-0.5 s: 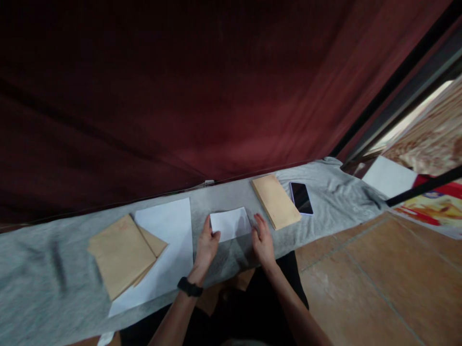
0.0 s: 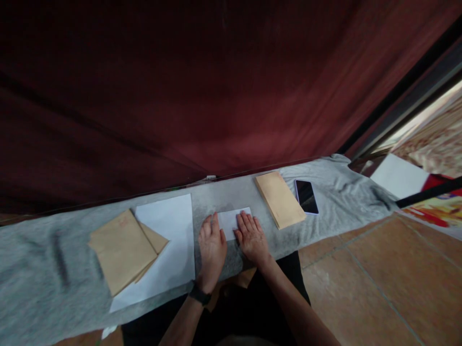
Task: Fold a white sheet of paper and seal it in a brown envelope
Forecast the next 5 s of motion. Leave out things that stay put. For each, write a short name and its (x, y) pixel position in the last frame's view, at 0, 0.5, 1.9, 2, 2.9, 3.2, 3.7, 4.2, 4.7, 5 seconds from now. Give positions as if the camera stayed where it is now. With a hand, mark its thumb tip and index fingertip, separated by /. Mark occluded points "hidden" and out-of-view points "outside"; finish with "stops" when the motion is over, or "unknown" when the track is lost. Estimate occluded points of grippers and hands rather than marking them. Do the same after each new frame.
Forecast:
left hand: (221, 230)/(218, 213) (235, 232)/(230, 216) (237, 233)/(237, 216) (240, 230)/(239, 215) (230, 234)/(226, 217) (225, 238)/(217, 222) (240, 252)/(238, 232) stops
right hand: (237, 232)/(238, 216) (242, 230)/(240, 214) (242, 224)/(246, 210) (243, 224)/(246, 210) (237, 233)/(242, 215) (243, 232)/(249, 215) (244, 233)/(250, 216) (230, 238)/(225, 226) (241, 222)/(244, 207) (246, 223)/(251, 208)

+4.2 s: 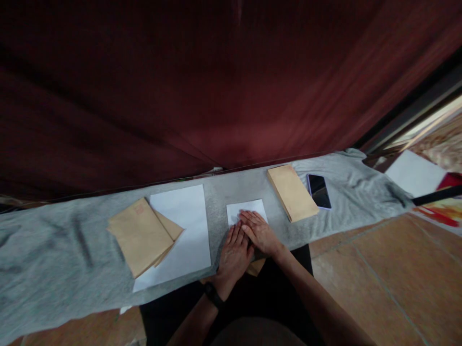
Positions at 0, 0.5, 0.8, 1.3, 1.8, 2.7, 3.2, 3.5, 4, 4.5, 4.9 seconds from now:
folded white sheet of paper: (246, 215) (246, 215) (246, 215) (246, 215) (246, 215) (246, 215) (246, 215) (245, 213) (261, 205) (245, 223) (244, 219)
left hand: (252, 245)/(250, 228) (254, 245)/(251, 226) (253, 245)/(251, 225) (252, 237)/(251, 222) (241, 221)/(233, 206) (244, 224)/(231, 207) (243, 224)/(231, 206) (243, 224)/(231, 206) (239, 223)/(236, 208) (236, 217)/(238, 216) (234, 214)/(231, 206)
right hand: (243, 228)/(237, 217) (252, 213)/(256, 199) (258, 214)/(262, 200) (256, 231)/(258, 215) (255, 230)/(259, 213) (258, 232)/(260, 217) (257, 211)/(259, 200) (262, 214)/(263, 208) (274, 208)/(268, 203) (254, 234)/(247, 223) (258, 232)/(253, 221)

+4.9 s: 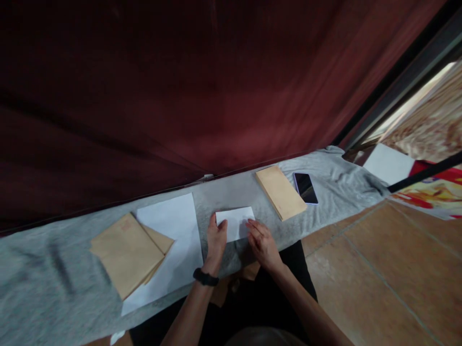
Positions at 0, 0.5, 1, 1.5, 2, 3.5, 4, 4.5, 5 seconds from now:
left hand: (225, 220)/(222, 212) (227, 232)/(224, 217) (237, 248)/(236, 229) (233, 249)/(228, 230) (237, 237)/(235, 219) (239, 243)/(235, 226) (234, 244)/(232, 226) (236, 245)/(222, 227) (238, 244)/(227, 227)
right hand: (250, 235)/(244, 224) (244, 237)/(242, 223) (237, 239)/(233, 223) (242, 244)/(242, 225) (245, 243)/(246, 224) (245, 225)/(248, 209) (238, 239)/(239, 221) (244, 240)/(248, 221) (249, 244)/(252, 224)

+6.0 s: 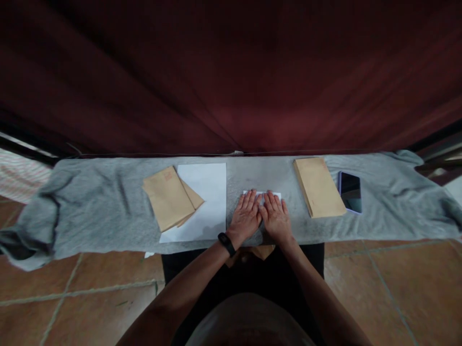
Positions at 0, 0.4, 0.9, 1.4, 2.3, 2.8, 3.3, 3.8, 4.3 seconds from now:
folded white sheet of paper: (262, 205) (262, 205) (262, 205) (262, 205) (263, 205) (268, 204) (273, 199) (263, 189) (262, 199)
left hand: (260, 212)/(261, 196) (261, 212)/(260, 196) (260, 212)/(252, 193) (249, 209)/(244, 193) (249, 208)/(249, 207) (253, 212)/(253, 209) (257, 206)/(253, 208) (253, 201)/(247, 202) (254, 210)/(248, 211)
right hand: (262, 208)/(263, 195) (264, 208)/(272, 194) (271, 209)/(278, 195) (280, 211)/(284, 197) (282, 211)/(286, 199) (290, 208)/(283, 200) (296, 206)/(292, 203) (288, 192)/(285, 194) (277, 184)/(276, 183)

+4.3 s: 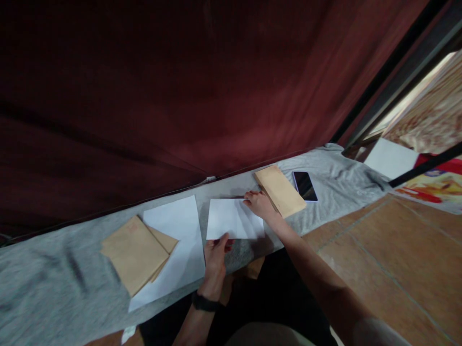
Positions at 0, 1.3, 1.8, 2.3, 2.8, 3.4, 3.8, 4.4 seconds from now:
left hand: (229, 233)/(225, 236) (228, 222)/(222, 208) (226, 223)/(221, 209) (225, 225)/(219, 212) (238, 253)/(235, 234) (236, 254)/(238, 237) (231, 256)/(239, 245) (231, 255)/(239, 244)
right hand: (245, 201)/(245, 200) (246, 226)/(248, 211) (231, 221)/(232, 209) (252, 220)/(258, 207) (242, 248)/(242, 232) (241, 246)/(242, 230) (238, 245)/(238, 229) (239, 244)/(238, 229)

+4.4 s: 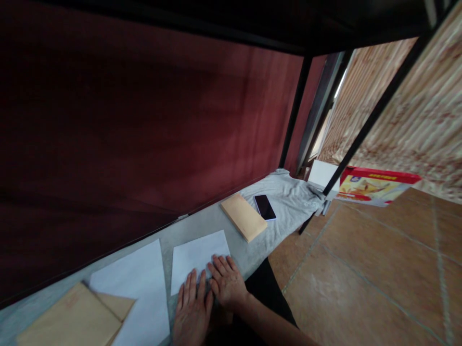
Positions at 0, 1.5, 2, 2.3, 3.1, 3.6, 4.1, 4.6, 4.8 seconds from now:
folded white sheet of paper: (201, 260) (201, 260) (201, 260) (201, 260) (205, 251) (198, 238) (202, 254) (204, 258) (204, 258)
left hand: (202, 300)/(211, 283) (199, 276)/(199, 259) (199, 261)/(200, 246) (193, 258)/(184, 248) (195, 263)/(188, 246) unknown
right hand: (209, 284)/(207, 266) (207, 277)/(209, 259) (208, 259)/(207, 246) (219, 251)/(223, 237) (224, 240)/(226, 246) (189, 243)/(182, 245) (216, 263)/(212, 252) (214, 266)/(208, 251) (208, 262)/(203, 250)

